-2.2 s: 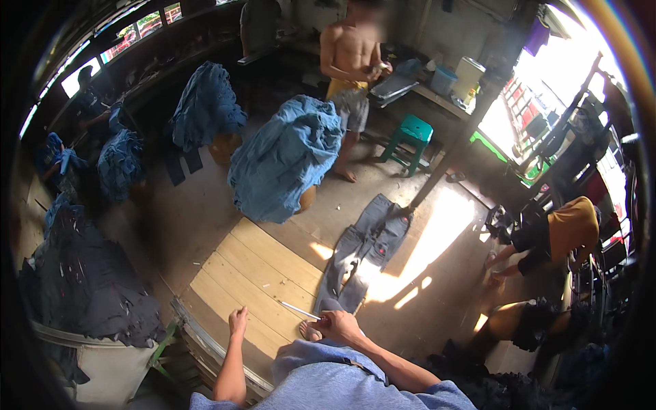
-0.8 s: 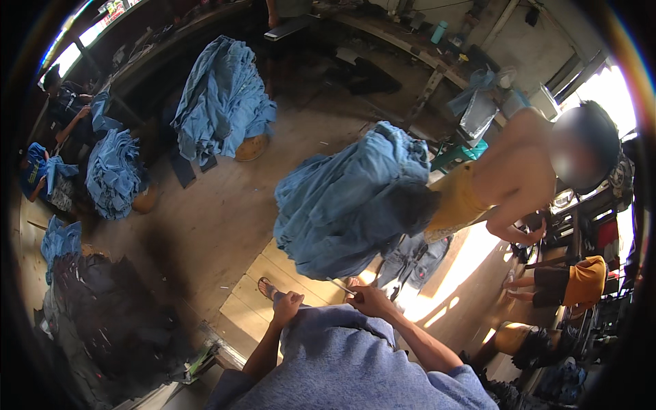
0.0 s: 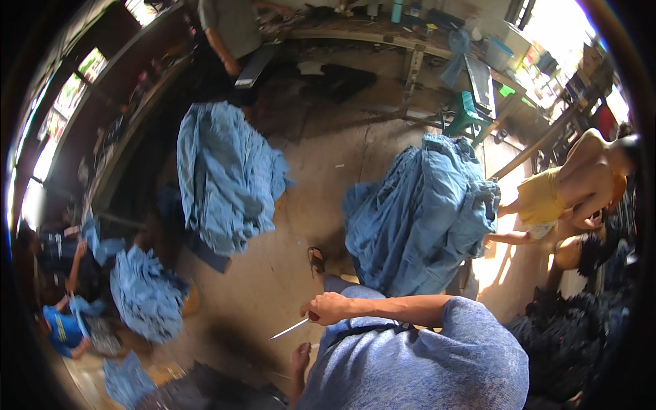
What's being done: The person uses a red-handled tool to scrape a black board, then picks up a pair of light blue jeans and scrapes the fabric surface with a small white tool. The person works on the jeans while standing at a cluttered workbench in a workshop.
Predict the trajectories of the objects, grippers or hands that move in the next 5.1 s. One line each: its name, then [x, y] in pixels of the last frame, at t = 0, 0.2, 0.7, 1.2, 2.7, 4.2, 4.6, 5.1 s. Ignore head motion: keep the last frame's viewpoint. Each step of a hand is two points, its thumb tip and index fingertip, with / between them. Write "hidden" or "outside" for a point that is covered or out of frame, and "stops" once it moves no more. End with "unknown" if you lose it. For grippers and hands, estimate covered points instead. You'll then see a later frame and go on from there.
red-handled screwdriver: [308, 319] [290, 244] [373, 118] [456, 121] [540, 93] [485, 122] [486, 125] [490, 124]
black board with worn taped edges: [480, 87] [480, 87] [480, 87] [480, 87] [505, 49] [501, 59] stops
small white tool: hidden hidden hidden hidden [490, 76] [485, 103] [480, 96] [467, 115]
left hand: [309, 343]/[311, 345] [284, 290]/[288, 293] [295, 162]/[291, 168] [373, 74]/[371, 77] [482, 33]/[482, 34] [480, 103]/[483, 106] [483, 100]/[477, 96] [476, 116]/[470, 114]
right hand: [315, 320]/[304, 316] [288, 249]/[290, 247] [363, 117]/[363, 117] [457, 111]/[460, 116] [535, 90]/[535, 94] [485, 118]/[481, 124] [489, 127]/[479, 121] [494, 126]/[485, 121]

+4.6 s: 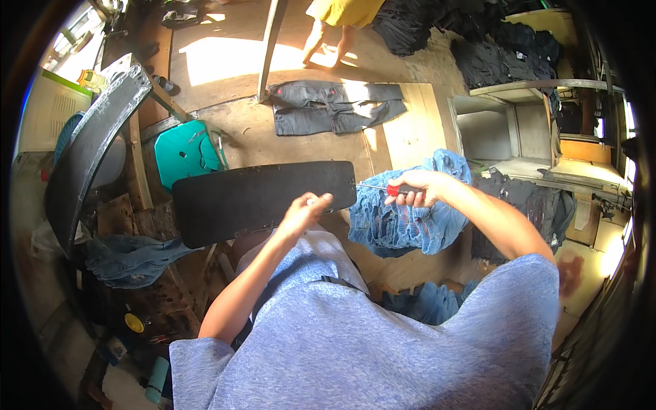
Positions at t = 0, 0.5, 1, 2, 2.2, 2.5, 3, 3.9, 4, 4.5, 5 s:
red-handled screwdriver: [388, 190] [387, 184] [372, 182] [378, 177] [386, 181] [382, 180] [379, 176] [391, 163] [371, 148] [205, 192] [200, 194]
small white tool: [311, 201] [343, 209] [365, 213] [370, 211] [375, 211] [348, 202] hidden hidden hidden hidden [216, 253]
left hand: [326, 197]/[318, 207] [360, 201]/[359, 212] [357, 179]/[366, 183] [362, 177]/[369, 180] [363, 180]/[371, 180] [365, 197]/[363, 204] [353, 184]/[351, 185] [361, 178]/[356, 177] [364, 175]/[361, 169] [283, 180]/[286, 177] [209, 234]/[209, 228]
right hand: [388, 183]/[386, 202] [386, 176]/[382, 193] [380, 191]/[384, 188] [382, 179]/[384, 171] [386, 168]/[393, 182] [381, 190]/[382, 170] [385, 187]/[378, 168] [398, 167]/[404, 157] [379, 158]/[383, 144] [207, 197]/[212, 184] [195, 197]/[210, 185]

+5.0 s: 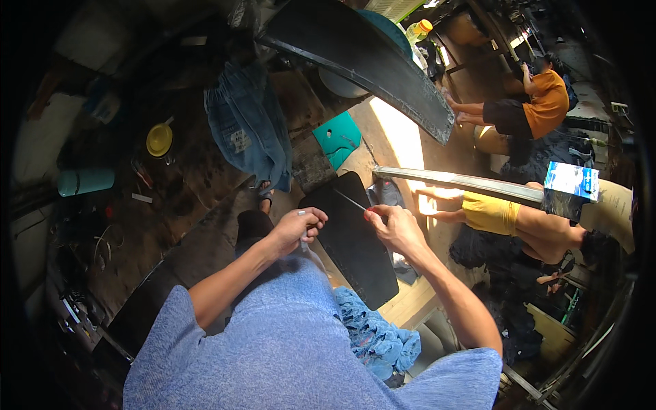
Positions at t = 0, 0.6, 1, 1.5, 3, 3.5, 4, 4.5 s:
red-handled screwdriver: [367, 211] [355, 202] [358, 209] [366, 199] [349, 182] [342, 187] stops
small white tool: [303, 234] [332, 229] [341, 227] [340, 224] hidden [327, 190] stops
left hand: [317, 221]/[324, 220] [344, 195]/[355, 208] [348, 191]/[352, 198] [348, 188]/[355, 197] [334, 192]/[335, 188] [328, 193]/[330, 188] [330, 190]/[332, 185] [328, 190]/[329, 182]
right hand: [368, 211]/[373, 215] [363, 206]/[367, 200] [357, 196]/[365, 216] [363, 187]/[366, 206] [358, 188]/[366, 185] [339, 187]/[366, 182] [350, 197]/[362, 187] [344, 195]/[363, 193]

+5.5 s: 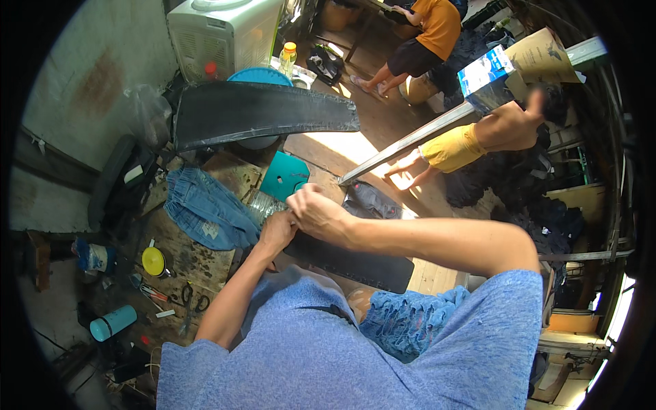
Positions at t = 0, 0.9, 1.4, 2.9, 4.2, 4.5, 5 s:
red-handled screwdriver: hidden [416, 271] [469, 263] [291, 300] [441, 277] [403, 287] [393, 282]
black board with worn taped edges: [261, 111] [261, 111] [261, 111] [261, 111] [389, 265] [387, 272] [421, 265]
smooth black board with rounded corners: [348, 258] [336, 252] [430, 233] hidden hidden hidden hidden
small white tool: hidden [250, 282] [269, 345] [271, 398] [223, 330] [241, 307] [252, 292]
left hand: [299, 222]/[295, 219] [261, 267]/[255, 280] [271, 333]/[279, 343] [251, 385]/[256, 388] [212, 302]/[215, 310] [244, 275]/[242, 284] [256, 259]/[254, 268]
right hand: [307, 213]/[312, 203] [408, 270]/[405, 274] [463, 255]/[458, 259] [283, 305]/[278, 299] [432, 270]/[430, 270] [397, 282]/[395, 283] [388, 281]/[387, 284]

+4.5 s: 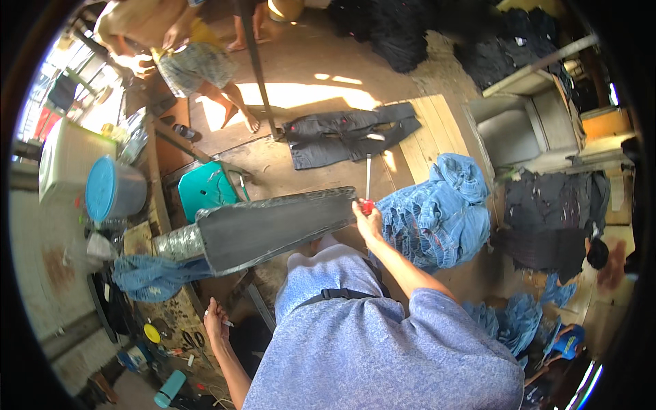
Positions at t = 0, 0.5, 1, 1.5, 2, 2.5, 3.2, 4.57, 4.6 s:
red-handled screwdriver: [367, 203] [348, 207] [364, 204] [358, 192] [353, 185] [369, 191] [351, 200] [350, 216] [350, 216]
black board with worn taped edges: [277, 228] [269, 225] [262, 222] stops
small white tool: [227, 323] [224, 305] [208, 313] [316, 206] [315, 212] [298, 212] [277, 213] stops
left hand: [209, 298]/[214, 305] [206, 280]/[209, 288] [202, 281]/[204, 291] [328, 178]/[327, 188] [324, 182]/[321, 190] [293, 215]/[282, 203] [271, 206]/[279, 195] [337, 210]/[339, 194] [336, 210]/[339, 196]
right hand: [353, 203]/[357, 203] [338, 211]/[344, 212] [354, 203]/[358, 201] [340, 192]/[333, 191] [333, 185]/[330, 189] [351, 198]/[347, 190] [343, 201]/[348, 200] [335, 218]/[339, 214] [334, 219]/[337, 216]

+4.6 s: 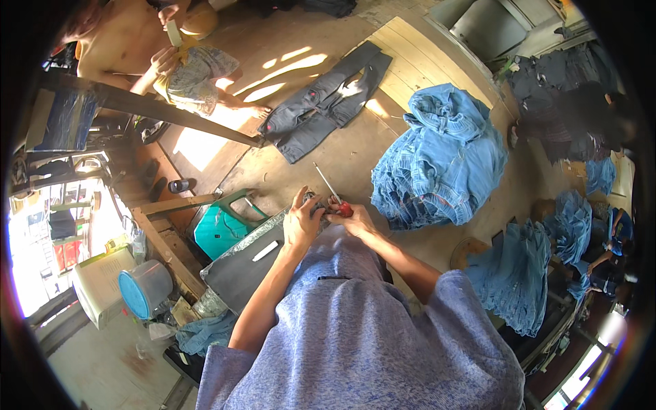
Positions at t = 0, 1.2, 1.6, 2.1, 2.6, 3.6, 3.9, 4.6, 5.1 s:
red-handled screwdriver: [342, 205] [350, 154] [361, 178] [343, 189] [334, 191] [309, 197] hidden hidden hidden
left hand: [322, 212]/[318, 197] [322, 206]/[318, 198] [323, 204]/[319, 199] [326, 204]/[321, 200] [329, 202]/[325, 198] [337, 204]/[317, 182] [339, 200]/[324, 181] [331, 202]/[315, 187] [329, 202]/[316, 188]
right hand: [326, 218]/[331, 210] [343, 164]/[354, 158] [365, 185]/[367, 172] [354, 191]/[348, 180] [347, 189]/[343, 182] [324, 196]/[323, 189] [327, 202]/[312, 195] [315, 196]/[311, 190] [315, 195]/[308, 188]

